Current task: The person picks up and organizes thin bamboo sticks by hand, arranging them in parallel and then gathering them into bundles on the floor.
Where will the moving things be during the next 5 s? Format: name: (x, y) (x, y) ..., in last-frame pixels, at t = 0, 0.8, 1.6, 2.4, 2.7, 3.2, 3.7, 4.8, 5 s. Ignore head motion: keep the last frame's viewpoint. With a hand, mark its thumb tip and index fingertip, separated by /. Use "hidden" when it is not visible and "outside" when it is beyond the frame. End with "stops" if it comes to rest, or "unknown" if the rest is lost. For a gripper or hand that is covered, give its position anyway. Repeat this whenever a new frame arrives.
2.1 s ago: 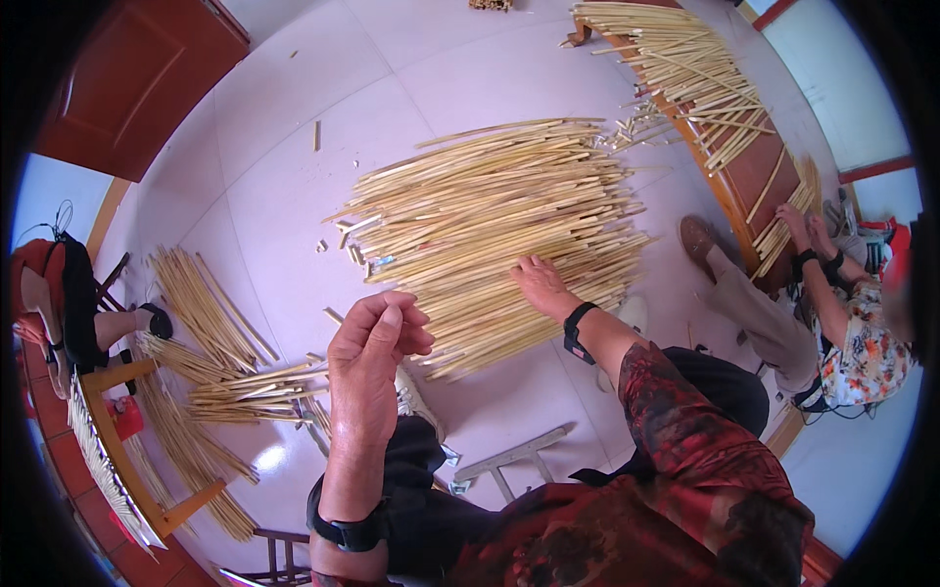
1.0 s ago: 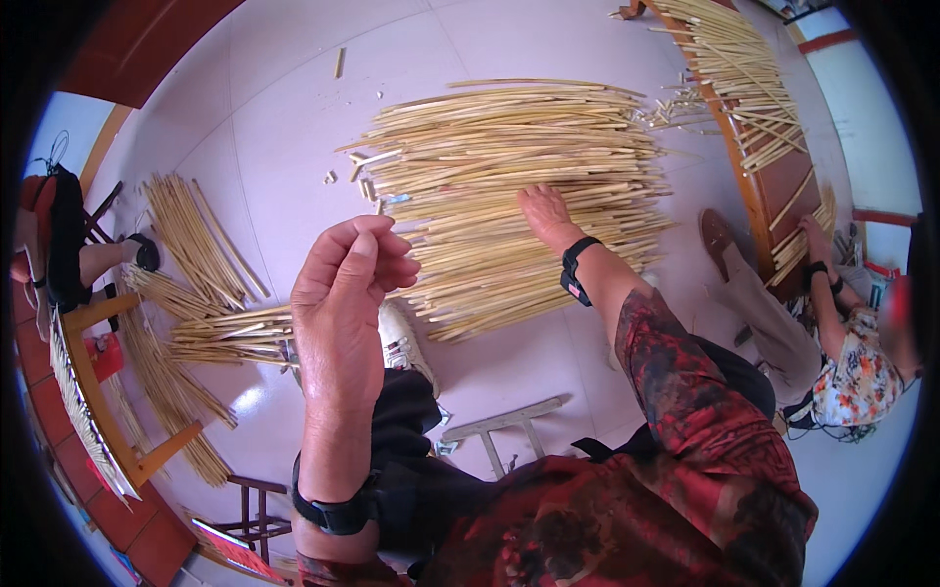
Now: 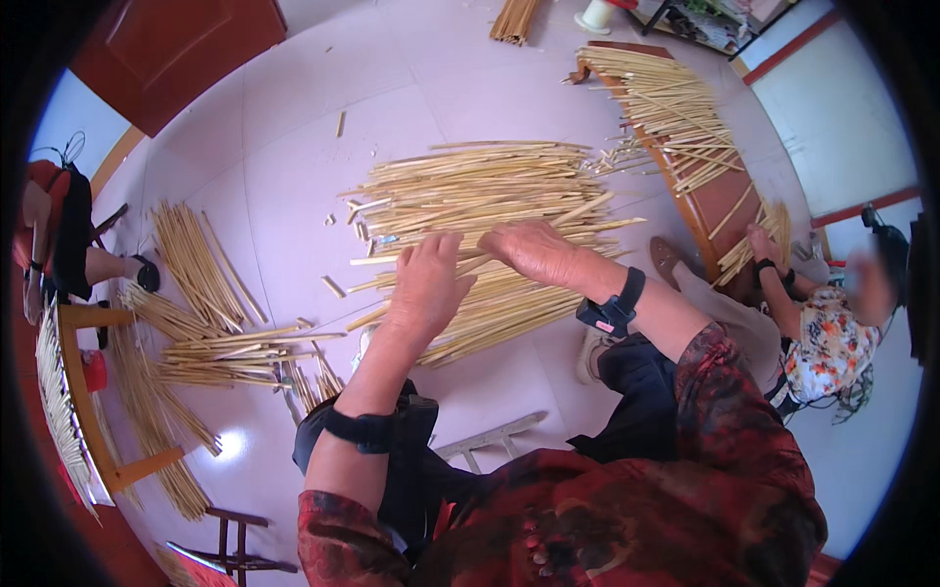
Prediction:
small bunch of bamboo sticks: (492, 258) (516, 245) (521, 261) (528, 255) (515, 268) (478, 259) (508, 260) (514, 254) (509, 265)
left hand: (468, 271)/(456, 236) (503, 281)/(517, 287) (505, 299)/(521, 297) (505, 273)/(528, 294) (514, 285)/(513, 292) (479, 268)/(488, 280) (499, 280)/(508, 297) (503, 295)/(500, 279) (499, 296)/(497, 289)
right hand: (500, 255)/(499, 251) (527, 238)/(512, 245) (539, 230)/(521, 234) (545, 222)/(525, 217) (536, 232)/(520, 238) (546, 238)/(524, 241) (548, 236)/(533, 242) (498, 241)/(481, 249) (501, 246)/(495, 263)

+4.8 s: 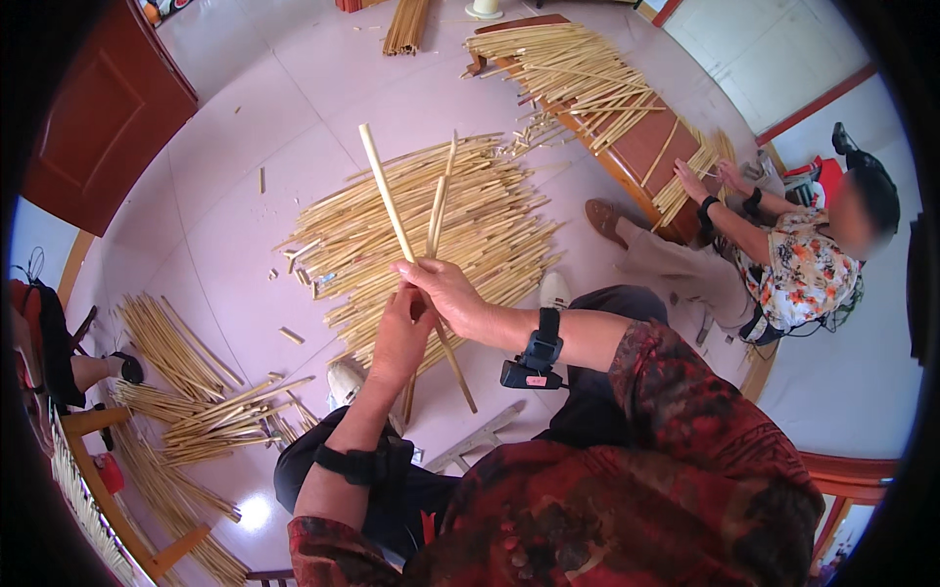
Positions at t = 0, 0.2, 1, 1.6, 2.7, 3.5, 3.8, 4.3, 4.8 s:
small bunch of bamboo sticks: (426, 271) (423, 284) (431, 292) (429, 307) (431, 295) (447, 289) (453, 284) (444, 294) (443, 296)
left hand: (429, 312)/(422, 297) (423, 314)/(422, 308) (397, 304)/(402, 302) (433, 327)/(435, 321) (428, 335)/(430, 329) (399, 320)/(408, 317) (420, 341)/(419, 331) (417, 344)/(429, 341) (420, 354)/(438, 351)
right hand: (403, 266)/(393, 276) (406, 270)/(408, 286) (450, 245)/(442, 218) (438, 248)/(422, 229) (453, 228)/(450, 236) (459, 231)/(451, 243) (472, 216)/(459, 228) (468, 225)/(447, 236) (467, 222)/(449, 232)

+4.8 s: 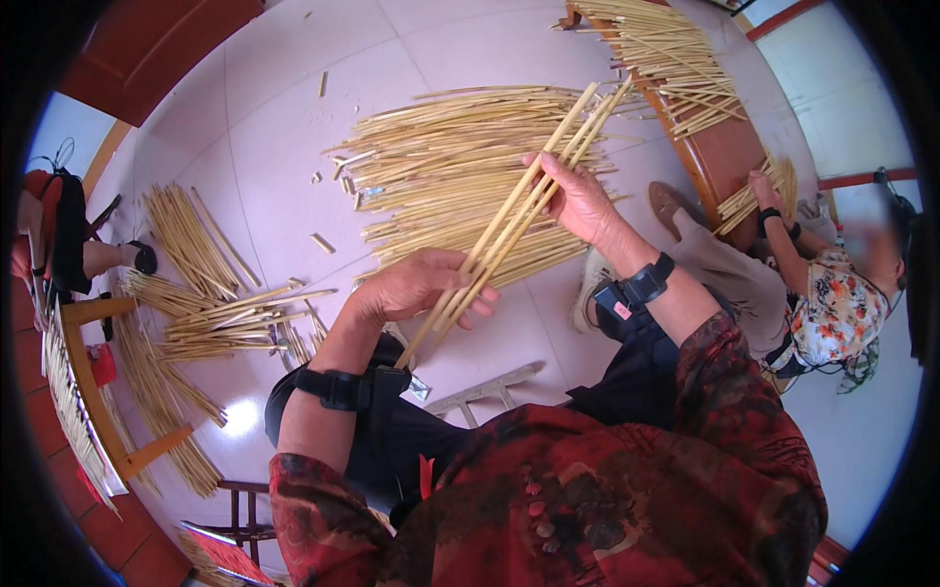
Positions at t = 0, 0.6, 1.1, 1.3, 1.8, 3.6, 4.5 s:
small bunch of bamboo sticks: (508, 223) (501, 216) (495, 243) (503, 262) (491, 251) (480, 272) hidden
left hand: (472, 278)/(489, 281) (468, 275)/(459, 283) (451, 283)/(447, 290) (455, 302)/(448, 298) (400, 225)/(394, 213) (434, 260)/(431, 236) (437, 281)/(437, 254)
right hand: (549, 155)/(526, 162) (529, 181)/(508, 196) (514, 253)/(500, 226) (521, 269)/(509, 254) (523, 257)/(526, 241) (511, 274)/(502, 264) (513, 304)/(509, 301)

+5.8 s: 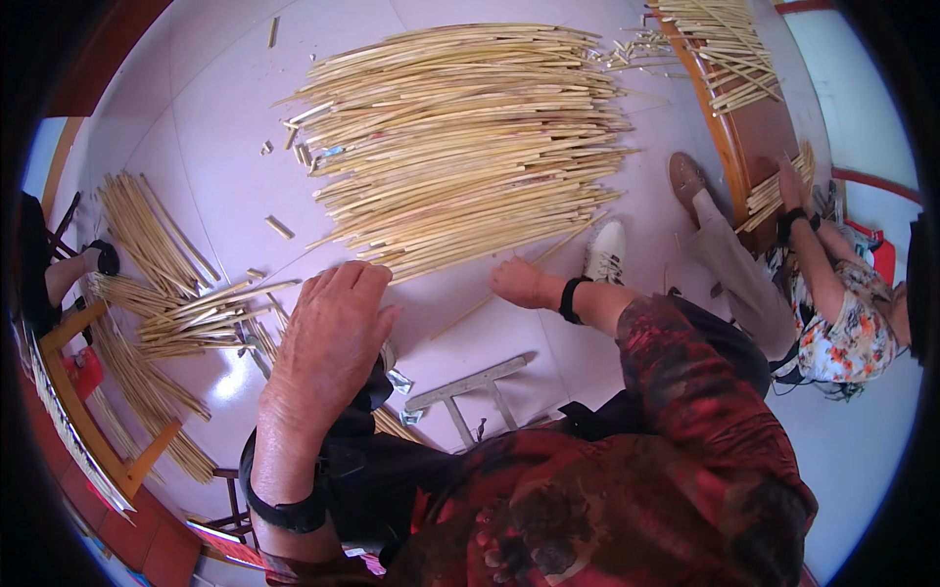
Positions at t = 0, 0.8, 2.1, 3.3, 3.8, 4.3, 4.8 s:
left hand: (389, 314)/(384, 279) (359, 320)/(352, 285) (391, 314)/(377, 285) (413, 434)/(413, 433) (421, 397)/(426, 395) (393, 415)/(387, 409) (401, 409)/(399, 404)
right hand: (504, 287)/(505, 284) (480, 256)/(475, 249) (499, 232)/(498, 230) (547, 226)/(536, 217) (557, 255)/(541, 243) (540, 269)/(528, 255) (562, 284)/(550, 265)

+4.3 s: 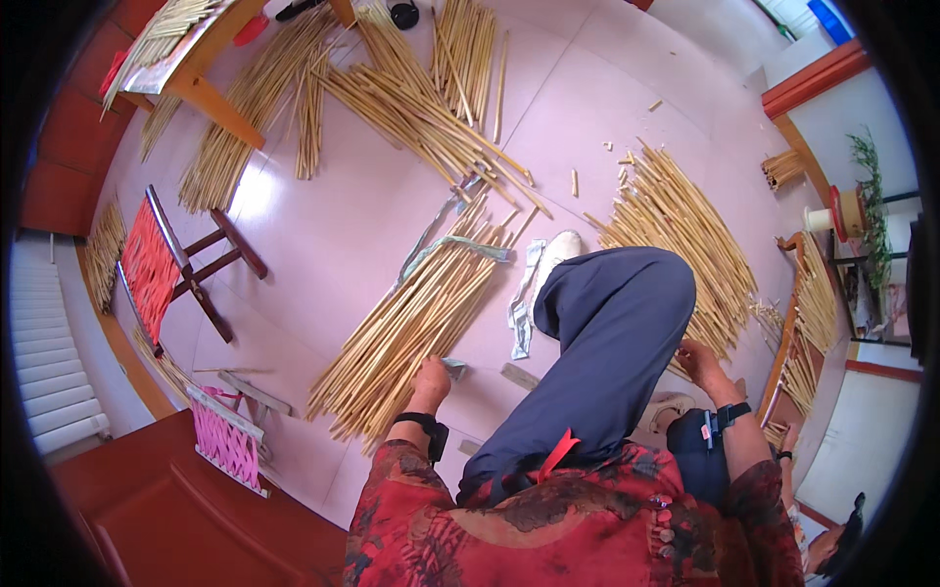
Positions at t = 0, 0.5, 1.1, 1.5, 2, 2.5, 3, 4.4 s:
left hand: (440, 368)/(436, 360) (452, 371)/(451, 366) (454, 370)/(452, 363) (424, 347)/(424, 347) (608, 279)/(616, 247) (596, 289)/(601, 269) (599, 339)/(572, 321) (728, 39)/(733, 50)
right hand: (677, 356)/(676, 344) (691, 368)/(690, 355) (759, 295)/(756, 280) (778, 260)/(770, 239) (766, 276)/(762, 253) (675, 185)/(665, 175) (736, 225)/(715, 212) outside

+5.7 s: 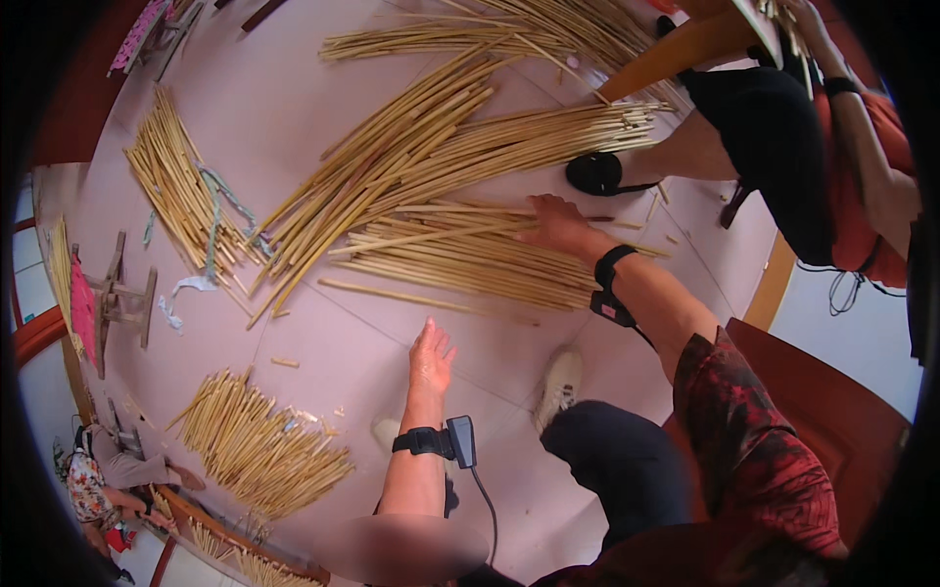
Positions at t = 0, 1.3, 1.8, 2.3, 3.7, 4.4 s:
bundle of long bamboo sticks: (477, 257) (447, 315) (432, 335) (424, 343) (439, 356) (439, 356)
left hand: (429, 321)/(431, 326) (418, 339)/(429, 343) (416, 335)/(434, 334) (401, 358)/(425, 376) (302, 181)/(284, 162) (356, 219)/(344, 169)
right hand: (522, 241)/(533, 207) (447, 315)/(430, 282) (448, 329)/(442, 314) (440, 335)/(426, 318) (432, 285)/(412, 277) (425, 282)/(410, 276)

